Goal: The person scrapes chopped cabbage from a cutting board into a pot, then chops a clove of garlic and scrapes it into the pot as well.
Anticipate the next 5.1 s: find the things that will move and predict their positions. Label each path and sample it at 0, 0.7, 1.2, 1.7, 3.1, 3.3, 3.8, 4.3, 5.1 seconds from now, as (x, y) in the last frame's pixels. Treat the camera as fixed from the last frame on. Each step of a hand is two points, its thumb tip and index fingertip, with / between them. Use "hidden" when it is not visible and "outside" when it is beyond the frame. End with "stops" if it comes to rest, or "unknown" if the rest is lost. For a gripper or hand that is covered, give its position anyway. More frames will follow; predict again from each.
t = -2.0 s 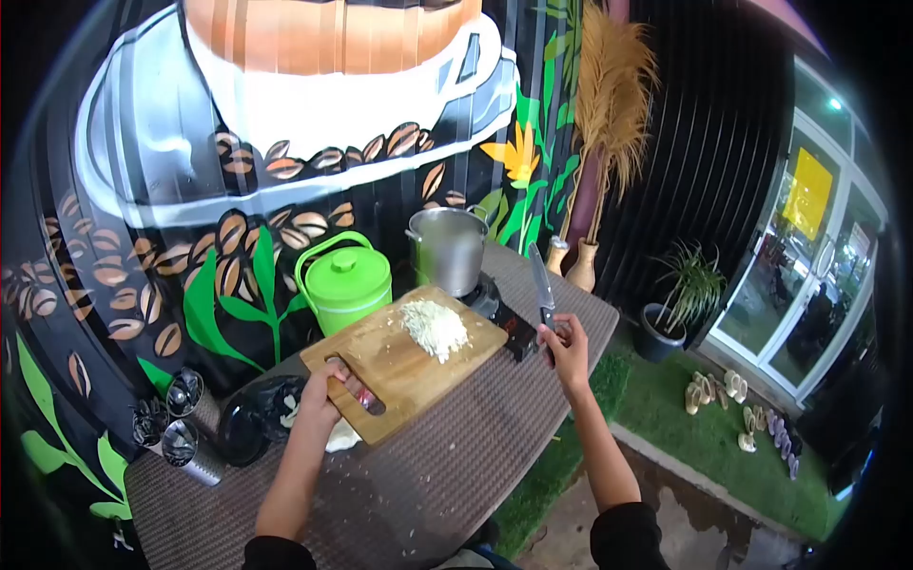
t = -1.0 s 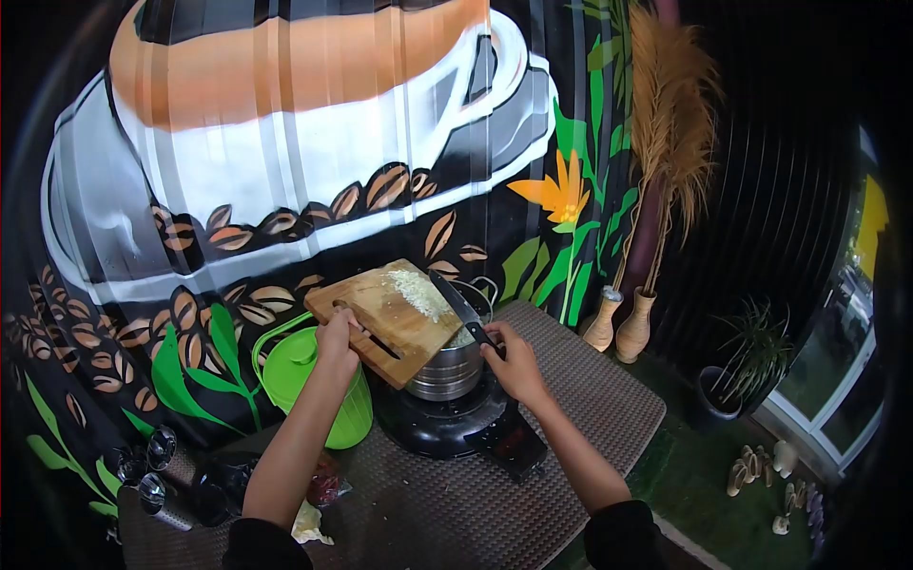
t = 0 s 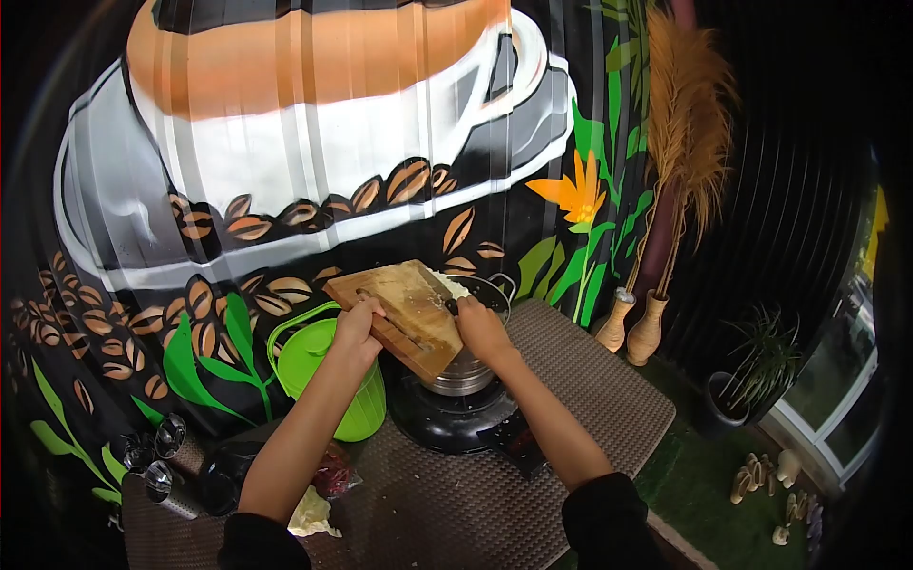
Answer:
black-handled kitchen knife: (441, 295) (463, 295) (475, 299) (461, 287) (480, 307) (471, 310) (487, 312) (491, 307) (496, 308)
pile of chopped cabbage: (451, 286) (481, 329) stops
left hand: (382, 311)/(377, 290) (384, 309)/(382, 288) (376, 291)/(376, 276) (384, 289)/(382, 270) (380, 317)/(366, 293) (381, 317)/(367, 293) (370, 316)/(360, 296) (366, 307)/(354, 287) (351, 305)/(338, 286)
right hand: (459, 319)/(465, 311) (488, 319)/(490, 305) (501, 315)/(500, 301) (496, 312)/(495, 299) (496, 320)/(504, 312) (493, 330)/(497, 318) (511, 333)/(513, 320) (510, 326)/(516, 313) (513, 325)/(518, 315)

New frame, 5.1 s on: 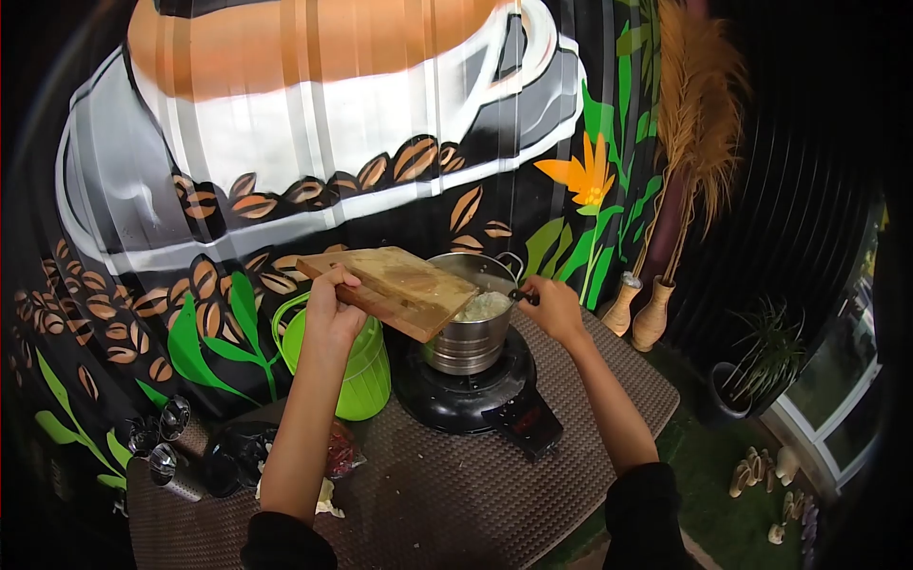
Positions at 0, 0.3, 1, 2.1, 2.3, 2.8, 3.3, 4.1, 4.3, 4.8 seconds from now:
wooden cutting board: (391, 289) (395, 291) (365, 367) outside outside stops
black-handled kitchen knife: (504, 286) (506, 273) (503, 329) outside outside (411, 569) (417, 566) outside outside outside
small white vegetable piece (garlic or cabbage): hidden hidden hidden hidden hidden hidden hidden (299, 529) outside outside
left hand: (357, 281)/(343, 262) (361, 285)/(348, 264) (304, 397)/(294, 361) (284, 565)/(286, 556) (278, 552)/(275, 542) (278, 535)/(258, 512) (300, 499)/(299, 486) (299, 537)/(298, 534) outside outside
right hand: (521, 304)/(526, 294) (521, 297)/(527, 285) (510, 361)/(515, 363) outside outside outside outside outside outside outside

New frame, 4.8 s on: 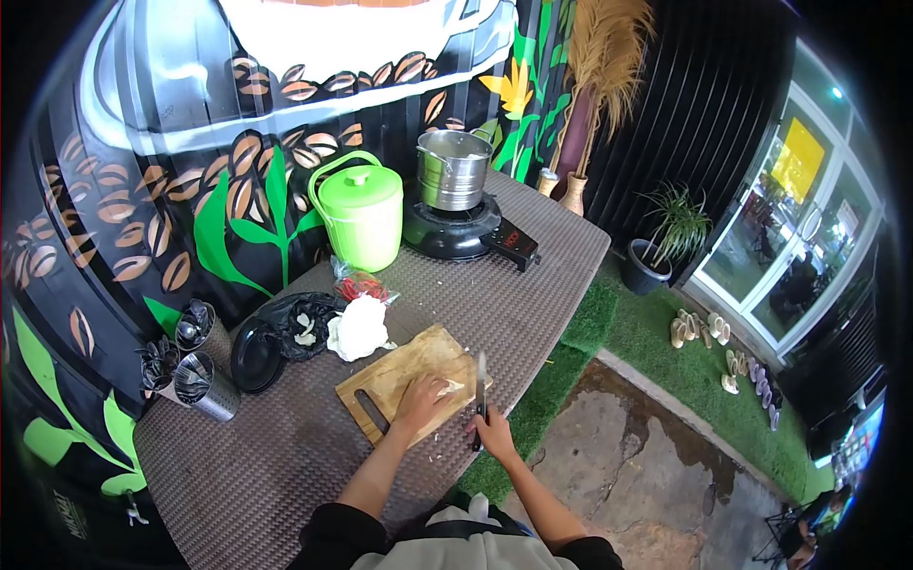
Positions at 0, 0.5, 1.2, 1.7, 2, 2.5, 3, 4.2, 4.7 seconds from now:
black-handled kitchen knife: (479, 395) (465, 402) (465, 394) (462, 394) (460, 382) (456, 381) stops
right hand: (479, 414)/(482, 414) (467, 421)/(476, 422) (468, 412)/(479, 412) (464, 415)/(476, 412) (464, 401)/(474, 399) (460, 399)/(470, 398) (458, 394)/(469, 395) (450, 398)/(460, 399) (450, 399)/(458, 404)

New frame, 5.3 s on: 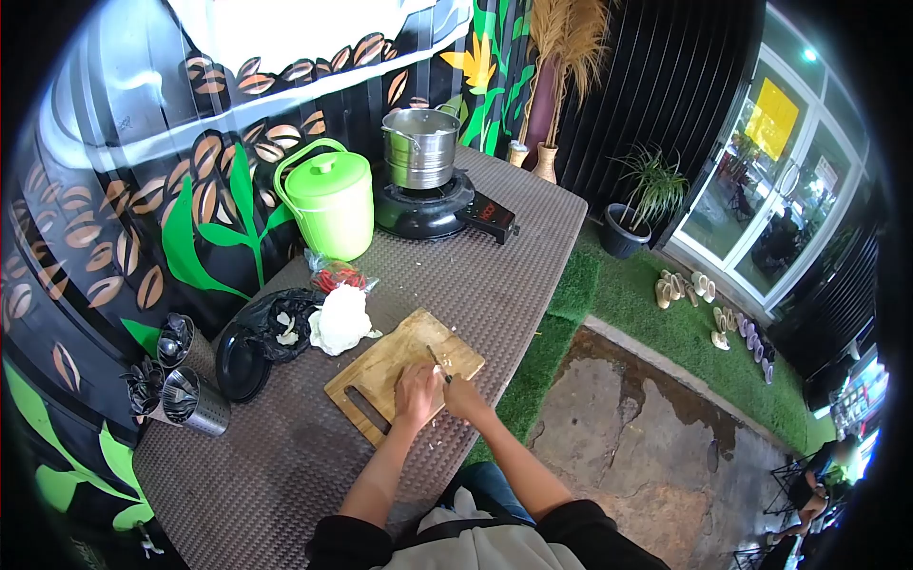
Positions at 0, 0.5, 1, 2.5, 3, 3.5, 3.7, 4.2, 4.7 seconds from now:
small white vegetable piece (garlic or cabbage): (435, 370) (432, 372) (431, 373) (426, 374) (426, 374) (423, 376) (420, 379) (415, 372) (410, 379)
left hand: (432, 374)/(432, 366) (432, 372)/(432, 370) (431, 375)/(430, 369) (426, 376)/(427, 373) (427, 377)/(427, 374) (424, 379)/(424, 371) (423, 380)/(423, 373) (419, 377)/(419, 368) (407, 376)/(407, 369)
right hand: (443, 386)/(453, 384) (437, 382)/(448, 385) (438, 379)/(447, 388) (434, 393)/(446, 390) (434, 396)/(447, 398) (436, 388)/(446, 391) (436, 402)/(446, 406) (445, 390)/(450, 394) (444, 401)/(447, 404)

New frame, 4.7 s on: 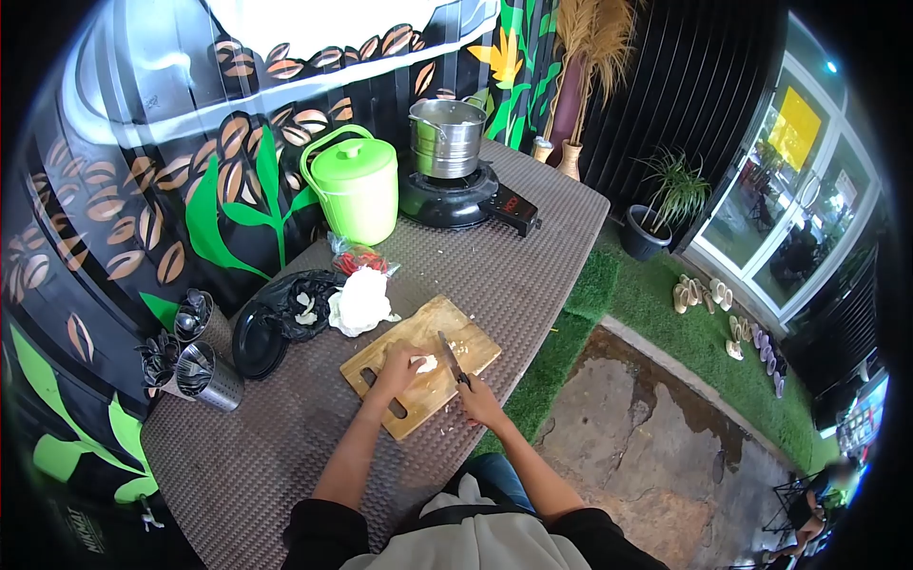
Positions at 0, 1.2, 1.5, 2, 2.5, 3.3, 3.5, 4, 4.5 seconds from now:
black-handled kitchen knife: (454, 361) (441, 354) (435, 362) (446, 359) (446, 370) (441, 367) (433, 356) stops
right hand: (458, 387)/(462, 390) (447, 369)/(457, 368) (439, 381)/(452, 381) (454, 384)/(465, 381) (453, 392)/(464, 389) (447, 389)/(458, 385) (441, 378)/(451, 374) (438, 385)/(450, 380) (439, 387)/(449, 379)

